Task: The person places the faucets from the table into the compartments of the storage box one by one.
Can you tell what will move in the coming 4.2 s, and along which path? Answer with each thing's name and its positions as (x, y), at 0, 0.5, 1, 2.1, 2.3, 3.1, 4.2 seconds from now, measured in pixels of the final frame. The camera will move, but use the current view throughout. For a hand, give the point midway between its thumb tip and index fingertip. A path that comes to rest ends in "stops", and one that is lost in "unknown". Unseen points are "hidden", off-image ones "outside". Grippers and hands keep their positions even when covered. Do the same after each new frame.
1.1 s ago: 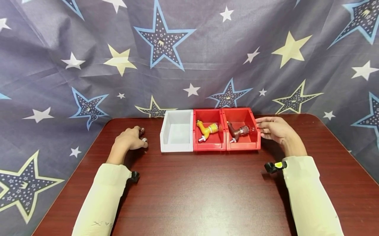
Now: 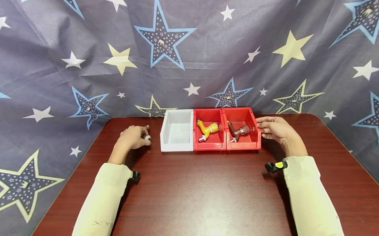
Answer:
brown faucet: (144, 133) (147, 127) (149, 123) (173, 118) (178, 119) (184, 126) (186, 130)
left hand: (144, 139) (147, 132) (149, 128) (173, 124) (177, 125) (182, 133) (182, 135)

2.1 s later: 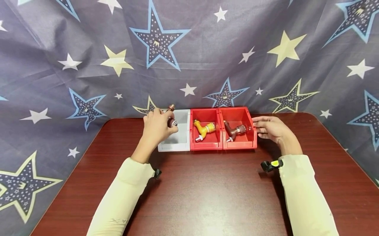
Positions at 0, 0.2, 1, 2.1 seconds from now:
brown faucet: (169, 118) (175, 120) (181, 126) (183, 130)
left hand: (169, 124) (174, 125) (179, 134) (179, 135)

